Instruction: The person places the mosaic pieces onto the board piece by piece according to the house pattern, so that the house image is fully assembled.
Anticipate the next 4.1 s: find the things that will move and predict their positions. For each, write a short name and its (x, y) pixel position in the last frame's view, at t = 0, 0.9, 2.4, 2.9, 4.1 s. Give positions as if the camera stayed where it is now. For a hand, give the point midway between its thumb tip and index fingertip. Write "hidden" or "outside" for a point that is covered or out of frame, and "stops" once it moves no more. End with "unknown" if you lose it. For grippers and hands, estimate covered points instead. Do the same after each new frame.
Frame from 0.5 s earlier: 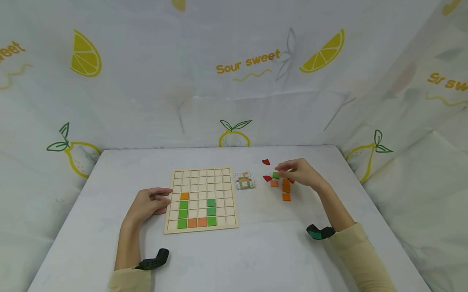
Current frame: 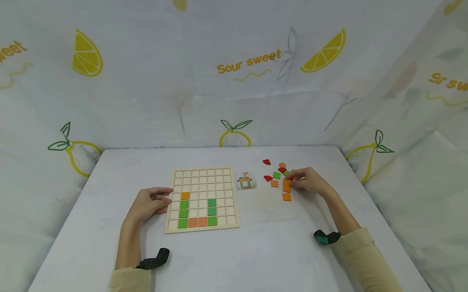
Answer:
orange square tile: (287, 182) (287, 182) (229, 179) (209, 184) (194, 195)
right hand: (294, 182) (295, 185) (235, 184) (214, 187) (200, 197)

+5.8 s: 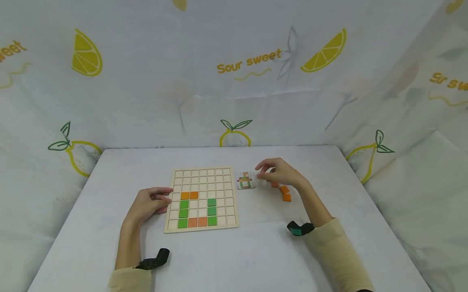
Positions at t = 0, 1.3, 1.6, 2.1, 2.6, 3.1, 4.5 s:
orange square tile: (284, 190) (284, 189) (284, 189) (282, 188) (260, 181) (226, 179) (203, 194)
right hand: (263, 175) (291, 190) (291, 191) (289, 191) (267, 185) (232, 183) (210, 196)

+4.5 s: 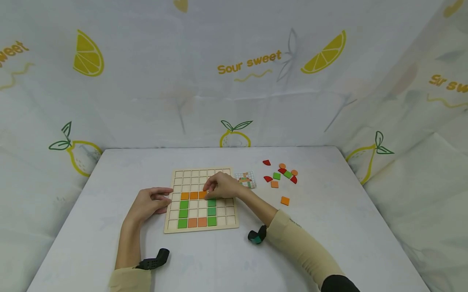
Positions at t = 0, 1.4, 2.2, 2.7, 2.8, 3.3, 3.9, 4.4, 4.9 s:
orange square tile: (285, 200) (285, 200) (284, 200) (285, 200) (285, 200) (284, 200) (250, 193) (220, 191) (211, 193)
right hand: (210, 197) (261, 193) (289, 199) (289, 202) (290, 203) (290, 203) (256, 197) (225, 196) (216, 196)

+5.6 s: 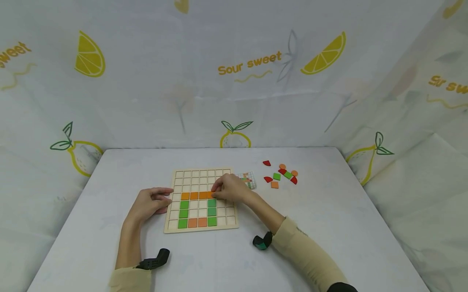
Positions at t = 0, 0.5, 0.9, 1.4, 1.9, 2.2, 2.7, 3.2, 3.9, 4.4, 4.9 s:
red quarter-circle tile: (294, 180) (294, 180) (294, 180) (294, 180) (294, 180) (294, 180) (294, 180) (293, 178) (293, 179) (279, 175) (246, 181)
right hand: (217, 196) (214, 196) (216, 196) (230, 188) (259, 177) (281, 175) (300, 181) (299, 181) (299, 183) (284, 179) (249, 186)

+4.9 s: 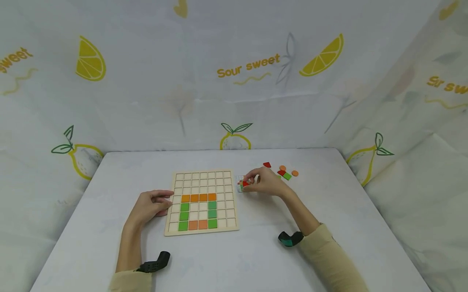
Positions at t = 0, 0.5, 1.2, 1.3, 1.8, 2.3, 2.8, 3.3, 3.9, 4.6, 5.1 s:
red quarter-circle tile: (246, 183) (223, 195) stops
red quarter-circle tile: (268, 181) (268, 181) (268, 181) (268, 181) (268, 181) (268, 181) (268, 181) (268, 180) (268, 180) (268, 179) (248, 177)
right hand: (249, 188) (226, 199) (225, 199) (226, 198) (226, 198) (227, 199) (231, 195) (255, 181) (274, 183) (274, 182) (254, 182)

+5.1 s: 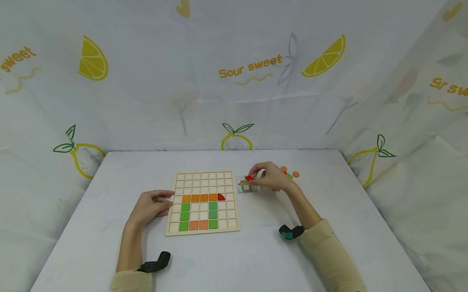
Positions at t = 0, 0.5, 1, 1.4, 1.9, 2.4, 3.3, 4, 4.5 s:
red quarter-circle tile: (249, 178) (222, 185) (192, 193) (180, 197) stops
right hand: (255, 182) (226, 188) (196, 196) (185, 199) (185, 199) (188, 193) (242, 162) (274, 164) (274, 166)

